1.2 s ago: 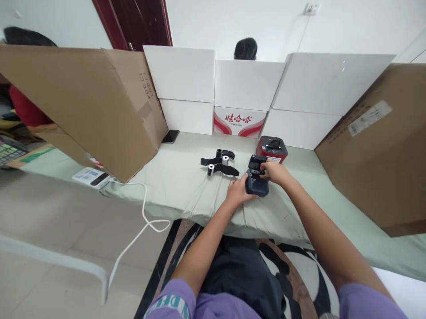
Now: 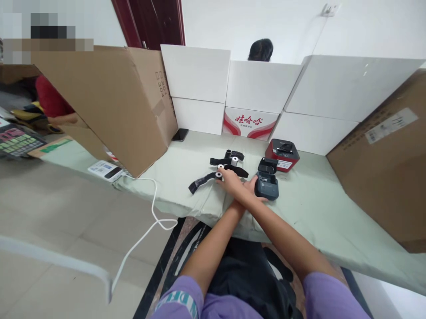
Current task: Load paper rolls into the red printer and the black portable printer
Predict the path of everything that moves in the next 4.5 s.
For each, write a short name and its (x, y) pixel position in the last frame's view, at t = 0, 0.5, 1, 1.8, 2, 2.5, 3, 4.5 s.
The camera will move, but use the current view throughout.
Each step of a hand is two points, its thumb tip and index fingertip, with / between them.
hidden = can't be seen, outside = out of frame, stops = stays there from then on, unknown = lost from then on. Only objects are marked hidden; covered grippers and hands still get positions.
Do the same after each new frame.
paper roll with black tail: (235, 161) (234, 160) (258, 165) (284, 174) (277, 171) (285, 163) (267, 173) hidden
right hand: (217, 180)/(216, 174) (235, 161)/(234, 157) (256, 168)/(254, 159) (280, 173)/(281, 171) (280, 169)/(278, 166) (286, 166)/(281, 160) (269, 175)/(263, 171) (270, 179)/(266, 182)

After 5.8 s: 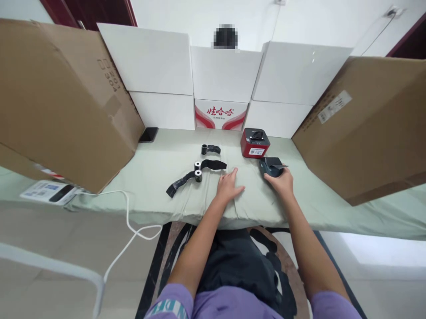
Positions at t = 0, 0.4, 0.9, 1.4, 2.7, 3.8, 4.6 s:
red printer: (255, 143) (255, 143) (259, 141) (250, 143) (251, 166) (249, 169) (248, 169)
left hand: (243, 187)/(238, 169) (242, 186)/(237, 170) (252, 149)/(250, 139) (241, 149)/(238, 138) (228, 173)/(237, 168) (229, 173)/(237, 167) (233, 156)/(241, 151)

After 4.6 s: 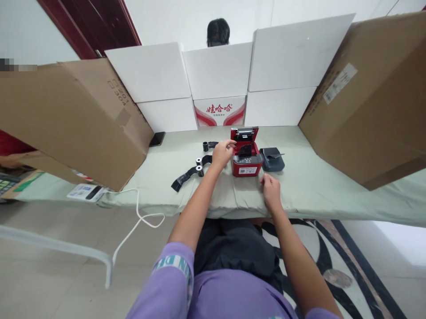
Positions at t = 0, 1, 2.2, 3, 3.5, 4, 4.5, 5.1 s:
paper roll with black tail: (198, 162) (198, 162) (198, 162) (198, 162) (198, 160) (206, 149) (247, 144) (246, 151)
paper roll with black tail: (244, 151) (210, 142) (206, 152) stops
left hand: (230, 149)/(238, 144) (218, 142)/(213, 140) (213, 153)/(213, 151) (205, 142)/(201, 137) (201, 165)/(199, 163) (215, 142)/(218, 133) (248, 147)/(251, 142) (254, 150)/(253, 154)

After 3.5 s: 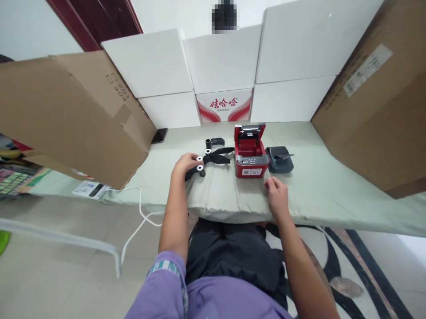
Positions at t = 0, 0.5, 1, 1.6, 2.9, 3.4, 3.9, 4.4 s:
red printer: (250, 160) (250, 160) (250, 160) (250, 160) (251, 158) (252, 153) (260, 122) (264, 129)
paper roll with black tail: (199, 159) (206, 149) (251, 144) (251, 151) hidden hidden hidden hidden
left hand: (202, 164)/(201, 162) (217, 142)/(220, 131) (253, 146)/(256, 141) (259, 150)/(259, 154) (239, 154)/(237, 144) (249, 171)/(237, 147) (261, 135)/(244, 115) (261, 146)/(245, 128)
right hand: (268, 178)/(267, 188) (268, 178)/(266, 188) (268, 178)/(266, 187) (272, 177)/(270, 187) (261, 151)/(261, 142) (254, 168)/(260, 152) (265, 132)/(267, 115) (278, 132)/(279, 129)

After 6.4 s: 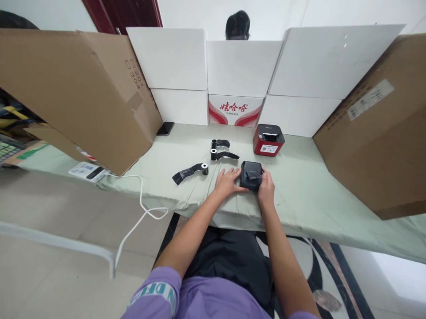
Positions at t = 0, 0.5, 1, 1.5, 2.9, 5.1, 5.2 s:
paper roll with black tail: hidden hidden hidden (252, 169) (266, 155) (290, 171) (290, 171)
paper roll with black tail: (204, 168) (204, 168) (204, 168) (204, 168) (204, 168) (246, 163) (259, 159)
right hand: (265, 173)/(260, 168) (268, 173)/(261, 171) (266, 174)/(261, 171) (263, 163)/(257, 161) (263, 161)/(266, 153) (240, 167)/(245, 149) (253, 165)/(259, 147)

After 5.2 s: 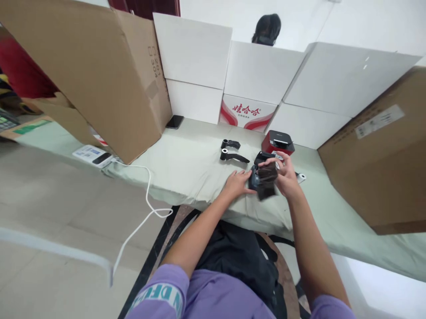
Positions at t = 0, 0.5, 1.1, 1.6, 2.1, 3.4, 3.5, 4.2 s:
paper roll with black tail: (276, 165) (277, 168) (262, 166) (262, 169) (261, 171) hidden hidden hidden
right hand: (269, 170)/(275, 152) (274, 174)/(282, 165) (262, 169)/(257, 164) (261, 170)/(259, 167) (268, 159)/(270, 151) (260, 171)/(257, 177) (261, 173)/(257, 177) (297, 171)/(299, 171)

